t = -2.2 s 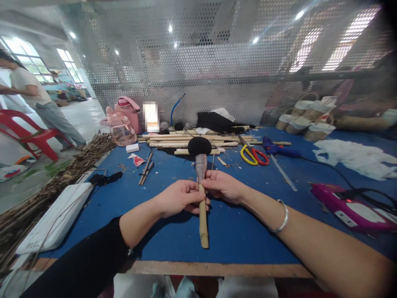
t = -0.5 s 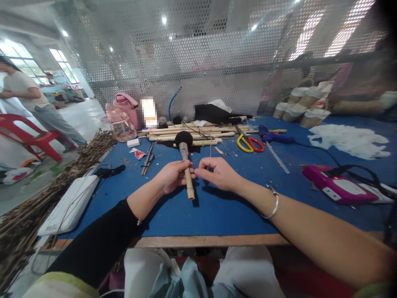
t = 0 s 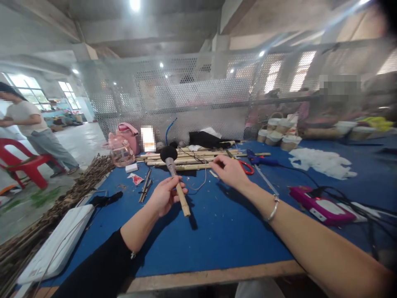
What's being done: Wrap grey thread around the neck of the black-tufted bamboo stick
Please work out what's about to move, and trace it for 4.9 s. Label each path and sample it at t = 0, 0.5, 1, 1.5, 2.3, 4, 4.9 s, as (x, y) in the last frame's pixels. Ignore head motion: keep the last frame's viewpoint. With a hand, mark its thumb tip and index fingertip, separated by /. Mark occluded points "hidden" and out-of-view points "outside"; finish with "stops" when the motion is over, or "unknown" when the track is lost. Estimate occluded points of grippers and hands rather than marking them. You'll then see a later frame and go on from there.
black-tufted bamboo stick: (176, 180) (163, 165) (168, 168) (174, 171) (174, 172) (173, 170) (180, 174)
red and yellow scissors: (243, 166) (238, 165) (234, 181) (208, 206) (204, 208) (208, 209) (215, 215)
grey thread: (203, 180) (189, 179) hidden hidden hidden hidden hidden
left hand: (178, 178)/(181, 178) (167, 161)/(170, 162) unknown
right hand: (214, 167)/(216, 168) (241, 169)/(243, 163) (234, 190)/(232, 173) (192, 218)/(202, 190) (192, 209)/(197, 186) (200, 208)/(201, 189) (207, 214)/(205, 195)

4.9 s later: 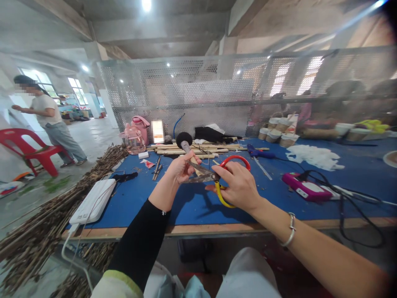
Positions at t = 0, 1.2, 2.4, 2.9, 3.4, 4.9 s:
black-tufted bamboo stick: (190, 154) (196, 162) (193, 160) (194, 160) (192, 161) (204, 173)
red and yellow scissors: (218, 177) (220, 187) (228, 211) (257, 211) (286, 212) (230, 149)
left hand: (193, 152)/(197, 156) (201, 159)/(203, 164) (198, 157)/(198, 160) (200, 158)/(199, 161) (199, 159)/(195, 161) (210, 174)/(207, 177)
right hand: (212, 182)/(211, 168) (216, 190)/(215, 177) (234, 202)/(222, 196) unknown

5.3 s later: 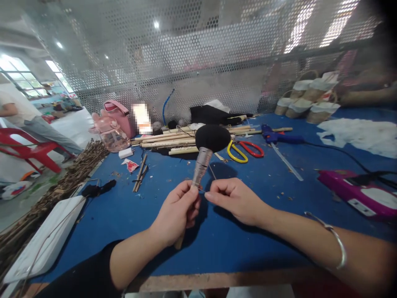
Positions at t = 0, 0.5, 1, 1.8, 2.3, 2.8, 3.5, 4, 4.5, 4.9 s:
black-tufted bamboo stick: (195, 185) (195, 185) (194, 183) (199, 188) (205, 191) (204, 189) (196, 190) (193, 192) (103, 150) (103, 147)
grey thread: (213, 175) (213, 176) (212, 172) (212, 173) (214, 184) (211, 181) (203, 184) (201, 187) (186, 179) (213, 166)
left hand: (200, 186)/(199, 194) (194, 187)/(199, 192) (202, 189)/(193, 190) (204, 188)/(200, 187) (210, 197)/(209, 202) (209, 192)/(212, 196) (195, 185)/(197, 192) (191, 183)/(196, 197) (106, 143)/(115, 147) (108, 142)/(117, 147)
right hand: (205, 194)/(219, 204) (207, 194)/(209, 203) (207, 189)/(207, 198) (205, 187)/(208, 198) (205, 193)/(204, 191) (206, 190)/(202, 189) (197, 191)/(191, 183) (198, 191)/(194, 188) (202, 189)/(198, 192) (263, 176)/(253, 172)

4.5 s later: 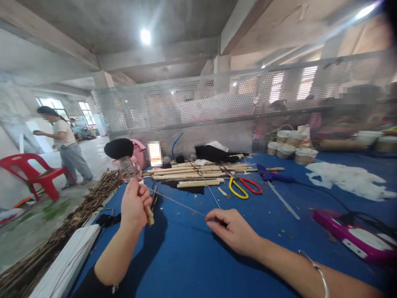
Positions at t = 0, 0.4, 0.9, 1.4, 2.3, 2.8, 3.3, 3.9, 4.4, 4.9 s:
black-tufted bamboo stick: (135, 182) (136, 180) (131, 181) (176, 194) (194, 212) (204, 204) (202, 214) (203, 213) (201, 215) (207, 215)
grey thread: (195, 211) (218, 200) (222, 228) (226, 263) (221, 248) (226, 239) (225, 245) (224, 240) (225, 240) (226, 242)
left hand: (139, 177)/(142, 180) (141, 177)/(144, 180) (136, 176)/(139, 180) (181, 199)/(181, 199) (199, 212)/(196, 216) (207, 208)/(209, 214) (201, 213)/(201, 222) (204, 214)/(208, 220) (207, 214)/(204, 220) (209, 218)/(208, 222)
right hand: (210, 221)/(207, 225) (256, 210)/(248, 206) unknown

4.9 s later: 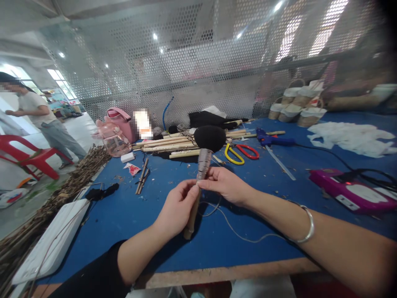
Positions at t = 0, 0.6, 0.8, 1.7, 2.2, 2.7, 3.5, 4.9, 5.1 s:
grey thread: (218, 208) (220, 208) (221, 207) (224, 205) (227, 206) (225, 210) (223, 201) (224, 208) (224, 209)
left hand: (201, 186)/(201, 190) (208, 193)/(208, 197) (210, 198)/(203, 197) (211, 200)/(203, 202) (208, 198)/(197, 199) (207, 199)/(206, 202) (205, 193)/(205, 201) (206, 196)/(203, 202) (207, 198)/(199, 202)

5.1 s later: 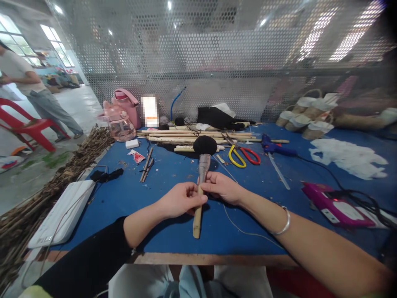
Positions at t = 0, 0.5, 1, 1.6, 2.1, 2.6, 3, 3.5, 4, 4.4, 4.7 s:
left hand: (211, 197)/(202, 199) (212, 194)/(205, 198) (212, 197)/(205, 197) (210, 193)/(204, 195) (207, 192)/(196, 192) (209, 187)/(203, 193) (210, 193)/(200, 193) (209, 190)/(202, 195) (211, 192)/(205, 194) (209, 193)/(198, 193) (211, 191)/(204, 194)

